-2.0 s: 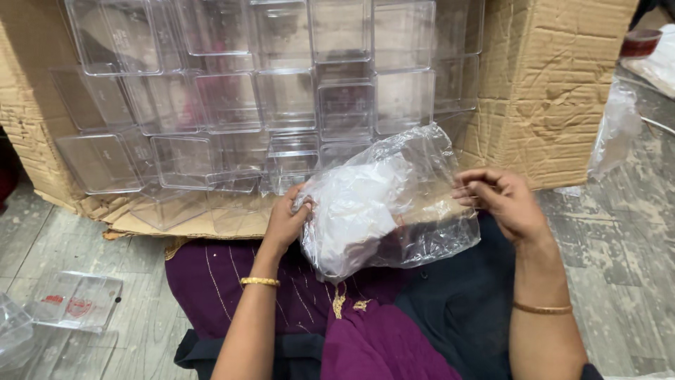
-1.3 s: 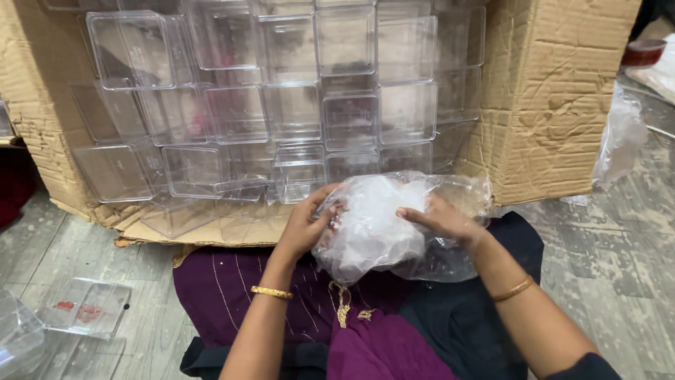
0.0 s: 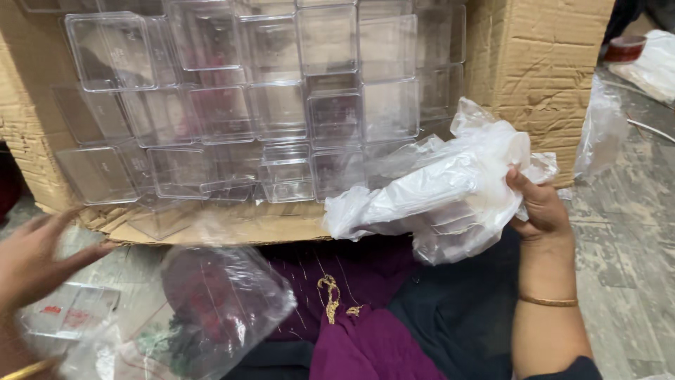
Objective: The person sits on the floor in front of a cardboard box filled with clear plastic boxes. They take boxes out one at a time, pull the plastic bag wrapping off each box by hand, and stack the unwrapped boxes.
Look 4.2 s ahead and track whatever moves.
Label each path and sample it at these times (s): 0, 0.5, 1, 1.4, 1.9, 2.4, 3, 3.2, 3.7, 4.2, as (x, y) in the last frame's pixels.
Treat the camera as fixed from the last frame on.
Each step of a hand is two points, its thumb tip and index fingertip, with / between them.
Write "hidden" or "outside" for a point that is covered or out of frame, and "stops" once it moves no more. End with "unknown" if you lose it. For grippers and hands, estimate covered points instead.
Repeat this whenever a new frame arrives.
clear printed plastic bag: (216, 311) (123, 309) stops
bundle of white plastic bags: (454, 190) (514, 200) (380, 252) (379, 246) (347, 266) stops
thin translucent plastic bag: (346, 214) (372, 218) (304, 196) (336, 189) (368, 169) (339, 169) (346, 173) (339, 173) (326, 179) (362, 209)
left hand: (127, 244)/(111, 215) (359, 229)/(351, 199) (277, 204)/(279, 180) (317, 193)/(312, 169) (340, 172)/(339, 147) (276, 175)/(278, 164) (303, 180)/(301, 166) (294, 182)/(294, 173) (275, 182)/(278, 170) (327, 200)/(340, 180)
right hand: (511, 173)/(503, 149) (579, 195)/(570, 166) (418, 208)/(420, 197) (421, 222)/(432, 180) (410, 179)/(416, 140) (400, 199)/(402, 207) (389, 204)/(390, 196) (393, 210)/(395, 205) (390, 262)/(399, 260) (387, 183)/(380, 159)

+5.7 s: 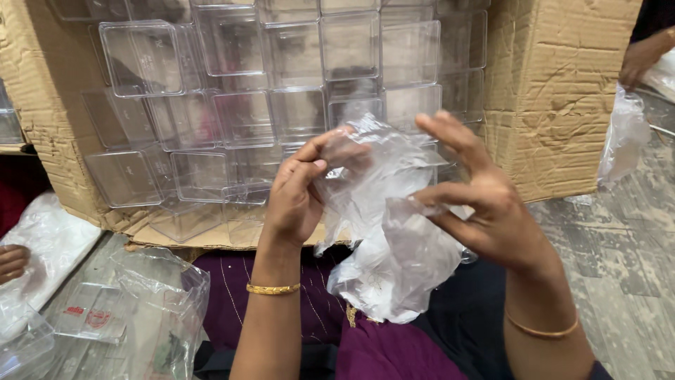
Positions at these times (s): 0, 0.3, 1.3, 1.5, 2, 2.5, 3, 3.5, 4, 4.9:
thin translucent plastic bag: (392, 201) (394, 218) (382, 200) (376, 200) (366, 199) (408, 220) (424, 208) (396, 214) (388, 232) (344, 219)
left hand: (324, 166)/(348, 132) (340, 188)/(373, 157) (373, 166)/(339, 110) (369, 158)/(340, 106) (368, 150)/(356, 106) (378, 148)/(388, 114) (404, 153)/(399, 122) (369, 144)/(373, 138) (337, 155)/(352, 174) (310, 203)/(299, 209)
right hand: (414, 212)/(414, 207) (410, 196)/(404, 188) (359, 299)/(348, 298) (354, 311)/(341, 311) (343, 302)/(336, 299) (386, 187)/(388, 179) (406, 156)/(412, 145) (406, 152)/(400, 145) (395, 162)/(388, 171) (377, 202)/(375, 200)

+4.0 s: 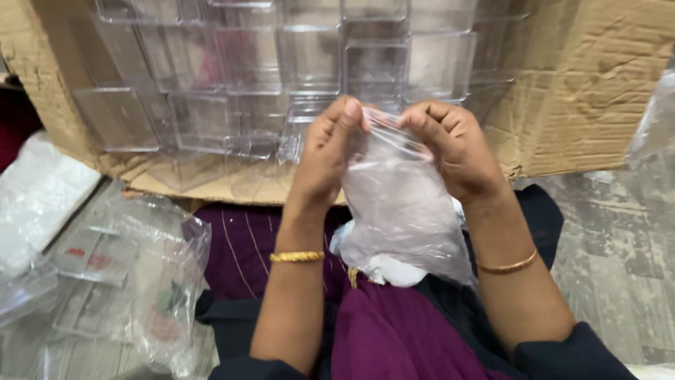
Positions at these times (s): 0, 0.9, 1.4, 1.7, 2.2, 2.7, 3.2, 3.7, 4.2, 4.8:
thin translucent plastic bag: (401, 195) (351, 180) (316, 157) (314, 161) (312, 161) (358, 111) (377, 113) (335, 100) (362, 127) (384, 200)
left hand: (353, 106)/(367, 130) (316, 160)/(304, 166) (309, 172)/(305, 167) (310, 172)/(306, 169) (304, 174)/(297, 164) (330, 121)/(331, 121) (351, 139)/(355, 118) (308, 107)/(310, 103) (302, 94)/(308, 101) (371, 115)/(372, 123)
right hand: (417, 120)/(407, 129) (387, 164)/(385, 162) (370, 175)/(366, 174) (366, 179)/(364, 178) (363, 181)/(363, 183) (407, 129)/(402, 106) (430, 128)/(428, 121) (377, 95)/(372, 95) (369, 102)/(365, 95) (401, 163)/(386, 162)

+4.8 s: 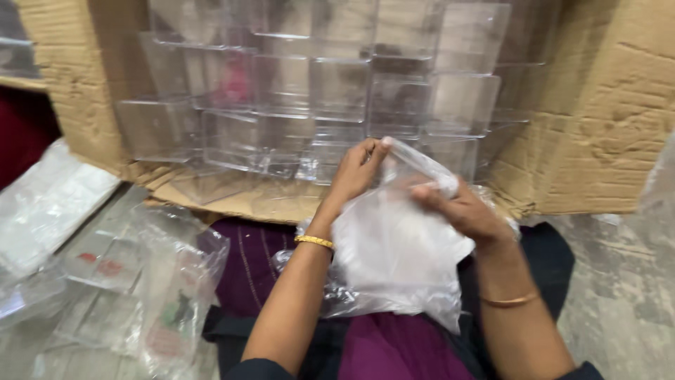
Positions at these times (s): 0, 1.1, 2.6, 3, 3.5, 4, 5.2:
thin translucent plastic bag: (399, 227) (641, 267) hidden hidden hidden hidden hidden
clear plastic box: hidden hidden (493, 155) (488, 168) (510, 158) (448, 129) (400, 183)
left hand: (391, 143)/(390, 151) (382, 162)/(381, 125) (471, 151)/(475, 139) (456, 148)/(484, 130) (447, 141)/(464, 114) (410, 123)/(396, 90) (339, 159)/(396, 164)
right hand: (420, 191)/(403, 189) outside/(661, 292) (480, 182)/(483, 173) (494, 186)/(499, 177) (534, 176)/(538, 170) (481, 145)/(482, 140) (451, 153)/(446, 135)

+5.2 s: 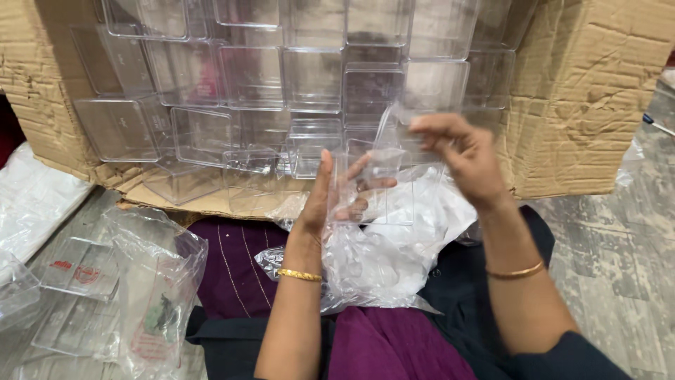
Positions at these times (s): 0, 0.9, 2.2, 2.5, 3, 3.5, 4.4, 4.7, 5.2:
thin translucent plastic bag: (290, 211) (290, 211) (290, 211) (290, 211) (290, 211) (290, 211) (290, 211) (290, 211) (342, 225)
clear plastic box: (380, 174) (381, 187) (384, 179) (381, 183) (383, 180) (388, 181) (415, 191) (411, 181) (393, 167)
left hand: (317, 152)/(376, 155) (340, 154)/(375, 165) (352, 148)/(378, 162) (356, 148)/(379, 161) (357, 146)/(379, 160) (363, 147)/(381, 158) (381, 144)/(381, 135) (387, 147)/(394, 140) (355, 131)/(370, 136)
right hand: (428, 141)/(423, 124) (394, 242)/(398, 140) (401, 238)/(416, 132) (398, 239)/(408, 139) (403, 236)/(415, 137) (403, 239)/(411, 140) (422, 191)/(404, 140) (431, 188)/(406, 139) (395, 204)/(419, 142)

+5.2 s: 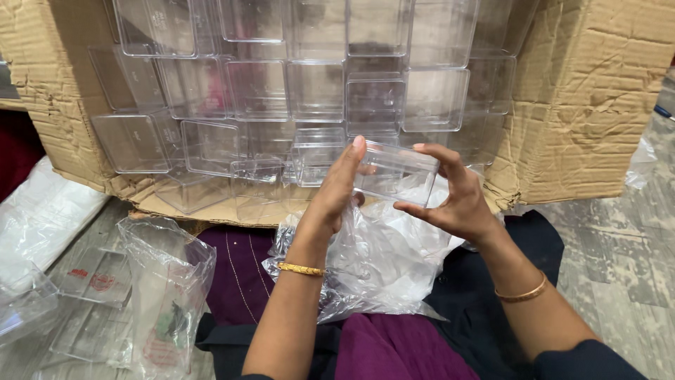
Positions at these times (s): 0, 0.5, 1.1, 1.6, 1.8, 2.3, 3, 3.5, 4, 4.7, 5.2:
thin translucent plastic bag: (343, 232) (362, 202) (394, 172) (398, 184) (398, 192) (394, 168) (395, 158) (412, 247) (624, 189) (640, 193) (660, 197)
clear plastic box: (394, 174) (399, 111) (387, 104) (387, 104) (387, 104) (387, 104) (387, 104) (411, 263) (623, 200) hidden hidden
thin translucent plastic bag: hidden hidden hidden hidden hidden hidden hidden hidden (390, 199) (433, 198) (417, 199)
left hand: (357, 140)/(373, 144) (351, 147)/(353, 133) (361, 98)/(383, 116) (384, 120)/(391, 115) (379, 131)/(391, 134) (343, 129)/(334, 140) (364, 106)/(376, 109) (396, 129)/(392, 137) (412, 167)/(412, 142) (442, 159)/(453, 150) (409, 152)/(411, 164)
right hand: (399, 211)/(420, 149) (408, 120)/(425, 76) (404, 129)/(423, 79) (409, 136)/(402, 131) (407, 137)/(399, 131) (485, 136)/(471, 124) (433, 100)/(427, 97) (443, 190)/(383, 185) outside/(665, 205) (614, 136)/(628, 103) (442, 155)/(435, 156)

